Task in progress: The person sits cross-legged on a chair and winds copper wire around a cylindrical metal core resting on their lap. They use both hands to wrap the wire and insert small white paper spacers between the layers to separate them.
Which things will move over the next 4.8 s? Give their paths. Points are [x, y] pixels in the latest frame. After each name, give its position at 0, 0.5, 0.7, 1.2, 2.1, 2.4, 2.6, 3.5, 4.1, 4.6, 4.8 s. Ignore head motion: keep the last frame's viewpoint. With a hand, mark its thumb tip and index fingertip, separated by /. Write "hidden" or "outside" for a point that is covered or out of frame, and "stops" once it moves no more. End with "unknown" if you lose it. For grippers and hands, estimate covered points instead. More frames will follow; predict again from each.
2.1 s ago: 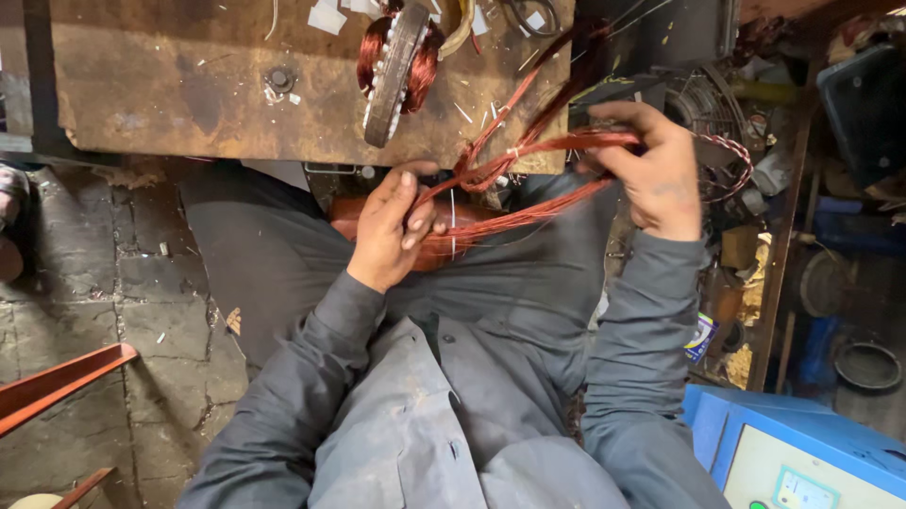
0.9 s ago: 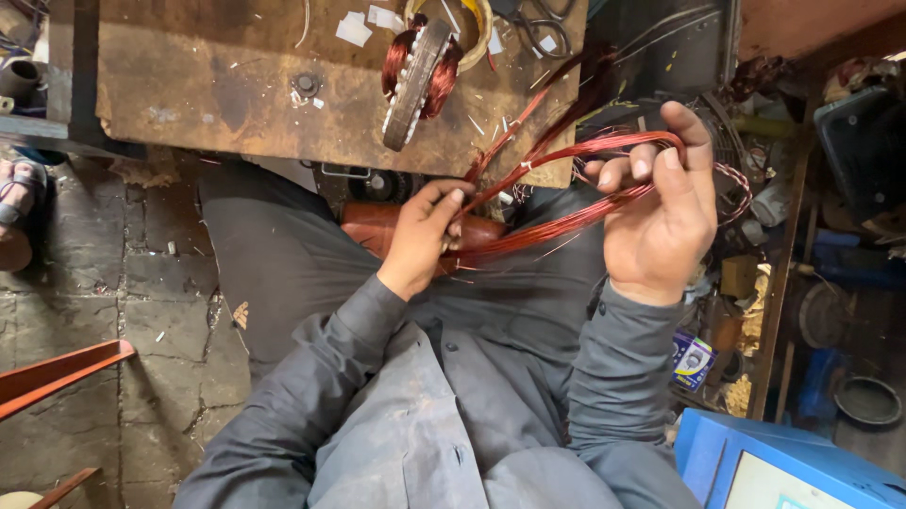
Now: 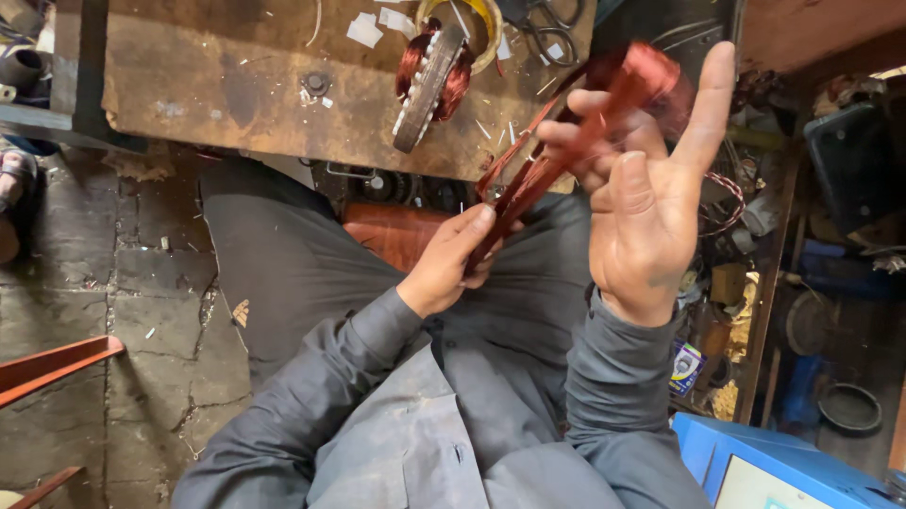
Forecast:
long copper wire coil: [573, 148] [576, 150] [566, 152] [602, 144] [615, 130] [597, 147] [514, 186] [483, 211] [515, 214] [549, 208] [539, 200]
left hand: [483, 212]/[511, 229] [504, 228]/[531, 256] [510, 233]/[551, 262] [450, 231]/[460, 229] [307, 113]/[295, 80] [362, 215]/[333, 199] [495, 293]/[488, 243] [345, 196]/[363, 250] [374, 200]/[405, 243] [427, 208]/[444, 252] [419, 203]/[430, 254]
right hand: [641, 165]/[722, 77] [582, 144]/[601, 115] [593, 144]/[585, 130] [678, 182]/[619, 159] [679, 161]/[636, 159] [617, 191]/[606, 183] [553, 219]/[555, 206] [552, 227]/[543, 207] [477, 278]/[494, 247] [496, 239]/[470, 199] [491, 243]/[474, 222]

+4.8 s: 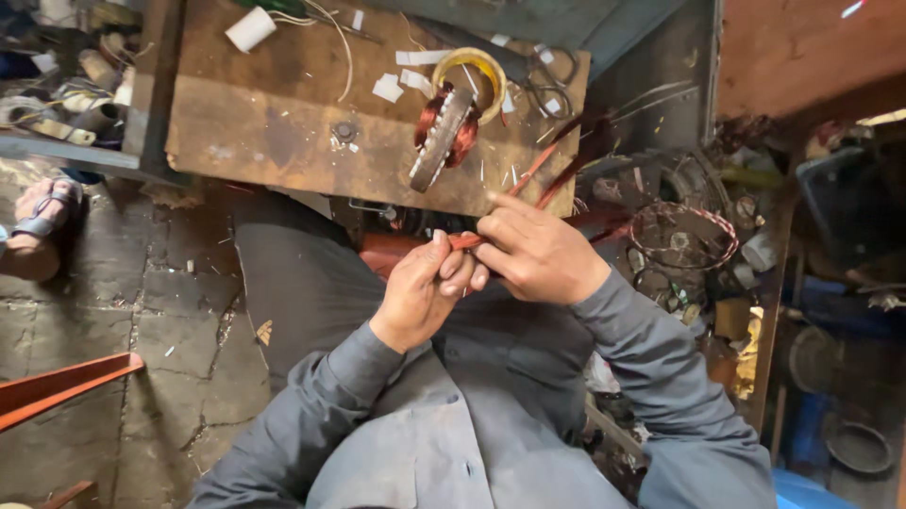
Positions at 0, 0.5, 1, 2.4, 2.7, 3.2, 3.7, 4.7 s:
long copper wire coil: [538, 230] [564, 157] [522, 176] hidden [512, 143] [448, 125] [458, 144] [453, 147]
round metal stator core with copper windings: [443, 137] [443, 137] [443, 137] [475, 116] [460, 106] [448, 97] [458, 119] [494, 119]
left hand: [433, 232]/[441, 277] [373, 249]/[395, 251] [407, 114]/[406, 102] [431, 126]/[448, 92] [429, 123]/[440, 108] [420, 119]/[422, 119] [404, 133]/[407, 118] [403, 134]/[416, 117]
right hand: [496, 268]/[480, 249] [508, 201]/[494, 186] [468, 171]/[474, 164] [462, 152]/[446, 135] [450, 156]/[446, 127] [459, 155]/[455, 137] [496, 144]/[492, 119] [457, 150]/[460, 134]

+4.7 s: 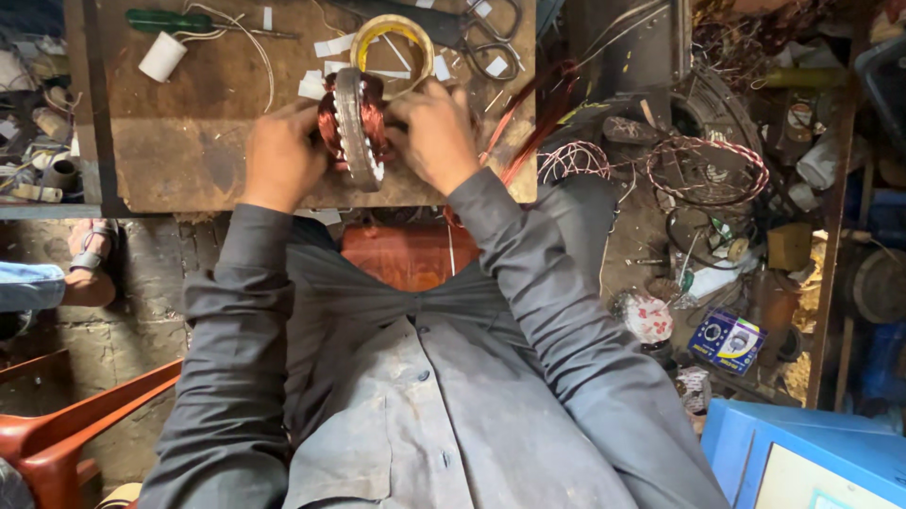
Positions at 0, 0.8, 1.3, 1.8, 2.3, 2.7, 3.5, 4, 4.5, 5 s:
long copper wire coil: [385, 137] [381, 138] [352, 152] [344, 144] [341, 153] [339, 157] [298, 163] [286, 160] [288, 159] [283, 168]
round metal stator core with copper windings: [354, 127] [357, 120] [362, 124] [356, 127] [352, 162] [350, 157] [345, 145] stops
left hand: [323, 136]/[331, 114] [322, 143]/[321, 132] [344, 165]/[345, 139] [346, 163]/[335, 138] [334, 175]/[337, 143] [330, 174]/[336, 146] [320, 174]/[326, 156] [327, 185]/[337, 160] [325, 184]/[328, 172] [318, 187]/[322, 175]
right hand: [392, 138]/[392, 120] [405, 153]/[401, 131] [396, 142]/[397, 146] [395, 149]/[393, 150] [388, 169]/[391, 163] [383, 169]/[391, 160] [387, 168]/[386, 155] stops

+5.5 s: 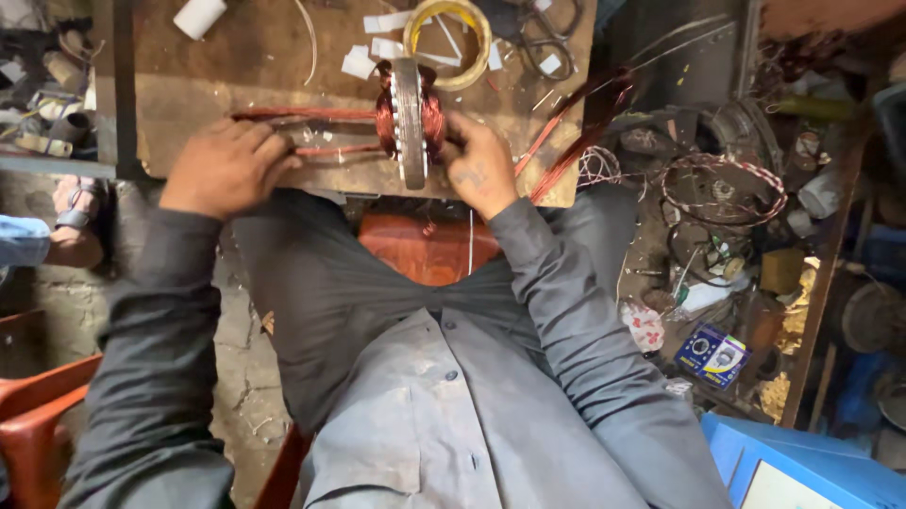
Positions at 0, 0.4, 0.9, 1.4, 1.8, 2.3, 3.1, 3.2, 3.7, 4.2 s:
round metal stator core with copper windings: [409, 122] [411, 107] [416, 108] [403, 96] stops
small white paper spacer: hidden hidden [362, 58] [327, 50] [418, 237] [449, 247] hidden hidden hidden hidden
left hand: [296, 160]/[281, 147] [364, 181]/[371, 148] [332, 53]/[334, 54] [331, 56]/[304, 44] [413, 240]/[409, 217] [436, 254]/[443, 229] [347, 100]/[351, 73] [364, 107]/[363, 82] [368, 108]/[368, 88] [369, 107]/[371, 87]
right hand: [445, 148]/[437, 119] [441, 149]/[437, 124] [442, 149]/[441, 125] [490, 189]/[486, 177] [427, 260]/[441, 233] [456, 256]/[462, 234] [437, 106]/[441, 86] [435, 107]/[440, 91] [433, 114]/[436, 95] [432, 117]/[429, 100]

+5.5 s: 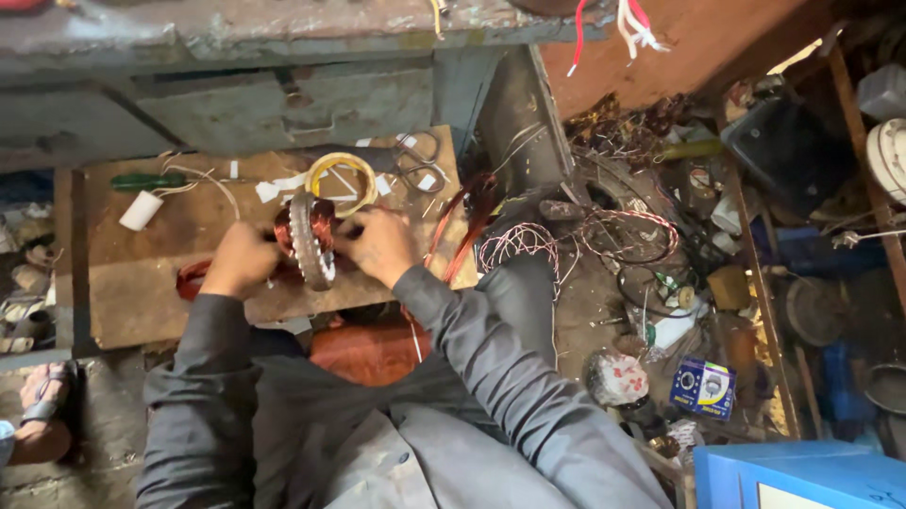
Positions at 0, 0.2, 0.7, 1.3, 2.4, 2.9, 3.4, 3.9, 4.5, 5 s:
long copper wire coil: [269, 266] [266, 267] [267, 270] [219, 283] stops
round metal stator core with copper windings: [307, 238] [306, 241] [308, 245] [227, 270] [227, 270] [227, 270] [227, 270] [227, 270] [227, 270] [264, 270]
small white paper spacer: hidden hidden hidden hidden hidden hidden [315, 355] [335, 362] [333, 267] hidden
left hand: [286, 248]/[285, 246] [289, 248]/[284, 244] [317, 243]/[313, 236] [274, 214]/[268, 205] [256, 186]/[267, 183] [212, 219]/[190, 212] [310, 361]/[307, 337] [324, 368]/[321, 351] [295, 319]/[247, 277] [307, 319]/[278, 297]
right hand: [332, 242]/[346, 234] [333, 245]/[344, 236] [363, 232]/[365, 227] [382, 268]/[384, 258] [404, 383]/[401, 379] [395, 380]/[393, 376] [323, 366]/[322, 341] [340, 368]/[346, 348] [340, 271]/[343, 263] [322, 283]/[322, 272]

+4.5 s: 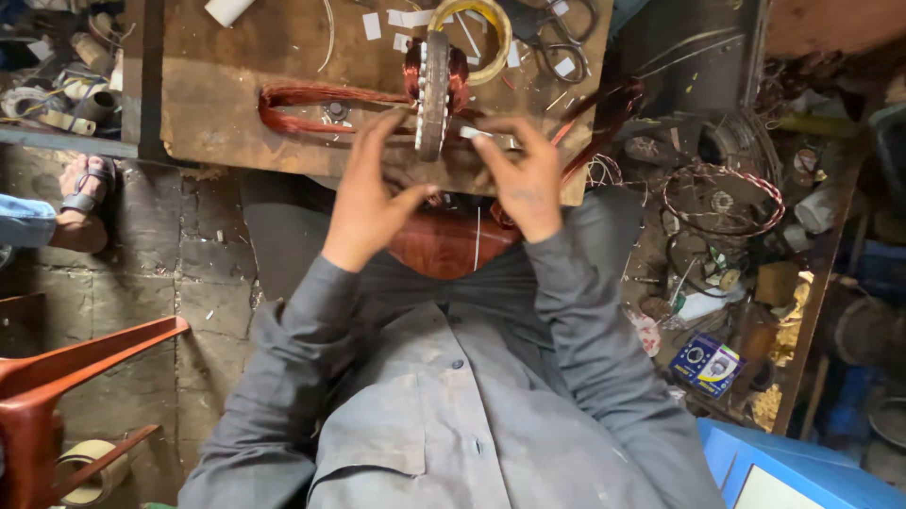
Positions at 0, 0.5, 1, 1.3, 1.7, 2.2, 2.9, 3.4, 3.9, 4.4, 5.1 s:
round metal stator core with copper windings: [433, 91] [432, 110] [428, 114] [427, 120] [426, 121] stops
left hand: [427, 180]/[393, 114] [420, 184]/[396, 149] [422, 187]/[401, 163] [424, 188]/[399, 161] [424, 187]/[395, 145] [441, 179]/[404, 135] [436, 176]/[406, 139] [419, 198]/[394, 133] [329, 152]/[313, 133] [372, 163]/[377, 129] [384, 159]/[398, 137]
right hand: [479, 141]/[483, 132] [451, 148]/[455, 136] [449, 149]/[450, 140] [453, 151]/[454, 140] [460, 168]/[447, 145] [466, 129]/[476, 114] [466, 112]/[473, 104] [470, 99]/[487, 72] [456, 157]/[466, 146] [465, 132]/[479, 115] [466, 129]/[476, 117]

